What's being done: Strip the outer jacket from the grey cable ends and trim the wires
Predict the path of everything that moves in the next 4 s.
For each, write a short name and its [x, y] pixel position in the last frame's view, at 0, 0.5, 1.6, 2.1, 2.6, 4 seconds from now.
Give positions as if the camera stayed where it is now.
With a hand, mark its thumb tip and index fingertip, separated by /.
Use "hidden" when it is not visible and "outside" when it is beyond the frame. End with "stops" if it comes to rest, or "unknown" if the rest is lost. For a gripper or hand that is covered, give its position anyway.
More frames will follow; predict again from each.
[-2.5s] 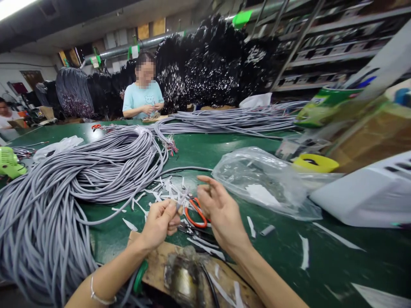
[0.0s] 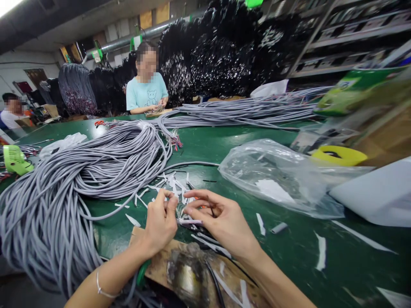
grey cable: [184, 222] [183, 227] [188, 207] stops
left hand: [174, 197]/[175, 205] [174, 196]/[177, 207] [191, 207]/[195, 216] [183, 209]/[193, 211] [185, 212]/[194, 210] [183, 209]/[189, 209]
right hand: [185, 208]/[183, 198] [201, 198]/[196, 193] [195, 202]/[192, 204] [190, 202]/[196, 212] [190, 197]/[203, 218] [192, 205]/[198, 227]

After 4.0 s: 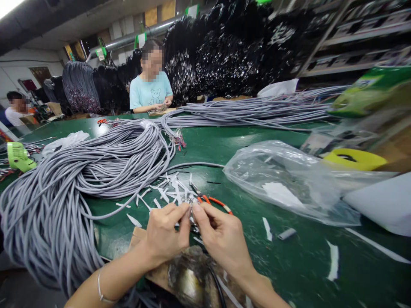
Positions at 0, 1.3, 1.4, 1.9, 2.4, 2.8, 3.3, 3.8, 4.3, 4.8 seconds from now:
grey cable: [190, 208] [191, 219] [194, 220] [169, 193] [172, 193] [185, 201] [175, 195] [184, 205] [199, 225] [188, 211]
left hand: [186, 211]/[192, 211] [190, 223]/[194, 228] [192, 221]/[197, 226] [170, 197]/[177, 188] [170, 197]/[178, 188] [181, 206]/[190, 197] [174, 199]/[181, 191] [185, 210]/[193, 213] [191, 224]/[202, 229] [183, 213]/[192, 214]
right hand: [196, 206]/[202, 230] [189, 208]/[200, 223] [190, 203]/[201, 217] [179, 197]/[185, 219] [183, 198]/[186, 220] [194, 192]/[199, 215] [185, 201]/[192, 224] [226, 178]/[214, 190] [199, 192]/[203, 210] [195, 207]/[205, 225]

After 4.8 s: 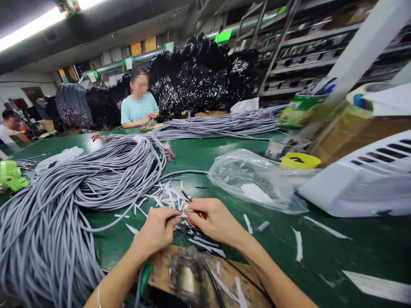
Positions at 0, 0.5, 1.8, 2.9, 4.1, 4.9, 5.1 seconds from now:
grey cable: [182, 215] [173, 210] [163, 203] [171, 208] [148, 241] [151, 238] [150, 236]
orange-handled scissors: [195, 213] [195, 213] [195, 213] [195, 213] [177, 211] [181, 205] [187, 204]
left hand: [178, 217]/[186, 218] [172, 209]/[179, 217] [170, 201]/[175, 202] [170, 209]/[178, 205] [164, 198]/[167, 208] [162, 196]/[170, 197] [163, 196]/[166, 197]
right hand: [186, 210]/[197, 226] [184, 208]/[180, 194] [175, 211]/[176, 218] [177, 213]/[177, 224] [188, 200]/[182, 202] [169, 204]/[169, 208] [177, 200]/[178, 201]

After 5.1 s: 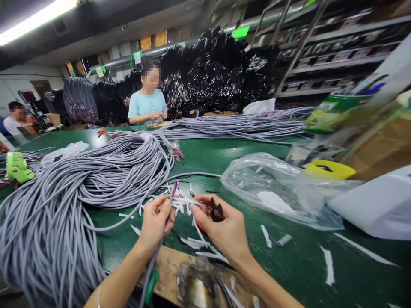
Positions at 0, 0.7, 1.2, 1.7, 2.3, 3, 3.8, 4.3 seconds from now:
grey cable: [159, 242] [162, 241] [164, 242] [164, 242] [165, 234] [168, 214] [167, 233] [161, 243]
orange-handled scissors: [212, 214] [212, 217] [212, 215] [201, 212] [216, 217] [216, 218] [213, 218] [211, 214]
left hand: [177, 199]/[177, 200] [178, 200]/[179, 203] [180, 204]/[181, 207] [180, 203]/[178, 216] [183, 209]/[182, 214] [186, 206]/[189, 216] [178, 198]/[173, 205] [185, 208]/[170, 204]
right hand: [192, 204]/[191, 205] [187, 207]/[186, 211] [185, 204]/[183, 210] [188, 210]/[185, 204] [192, 205]/[202, 225] [187, 207]/[184, 215] [183, 210]/[183, 224] [191, 205]/[190, 216]

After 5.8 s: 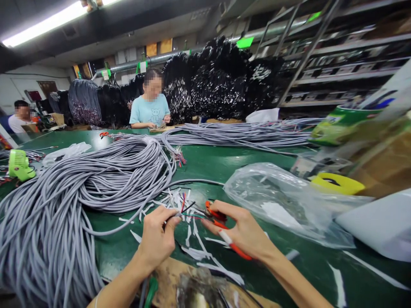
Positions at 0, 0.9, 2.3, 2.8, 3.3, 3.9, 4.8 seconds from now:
grey cable: [171, 218] [173, 229] [51, 235] hidden hidden hidden hidden
grey cable: hidden hidden hidden [209, 226] [197, 229] [184, 219] [192, 223]
orange-handled scissors: [220, 224] [213, 239] [213, 215] stops
left hand: [177, 217]/[185, 219] [185, 222]/[191, 234] [30, 192]/[32, 199] [209, 229]/[220, 229] [204, 230]/[210, 235] [190, 219]/[195, 215] [194, 225]/[198, 223]
right hand: [200, 217]/[216, 226] [199, 229]/[208, 237] [182, 234]/[178, 236] [226, 215]/[213, 211] [204, 219]/[205, 223] [207, 216]/[205, 211] [203, 228]/[198, 235]

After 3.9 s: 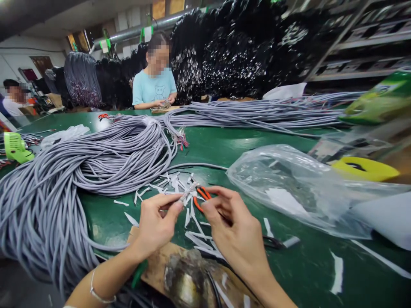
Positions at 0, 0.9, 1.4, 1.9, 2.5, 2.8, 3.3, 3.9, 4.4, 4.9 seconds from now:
grey cable: [177, 203] [185, 206] [180, 206] [177, 203] [181, 205] [180, 207] [174, 197] [181, 203] [167, 205] [180, 200]
left hand: [183, 203]/[189, 199] [186, 209]/[191, 206] [180, 206]/[186, 205] [180, 203]/[181, 203] [181, 207]/[184, 207] [182, 208]/[186, 209] [175, 198]/[179, 200] [181, 203]/[185, 203] [175, 202]/[180, 204] [178, 199]/[182, 217]
right hand: [200, 201]/[200, 195] [194, 212]/[190, 218] [193, 212]/[189, 218] [199, 209]/[197, 216] [196, 207]/[193, 216] [193, 210]/[189, 215] [188, 218]/[183, 224] [194, 203]/[189, 213] [179, 232]/[176, 233] [193, 204]/[190, 210]

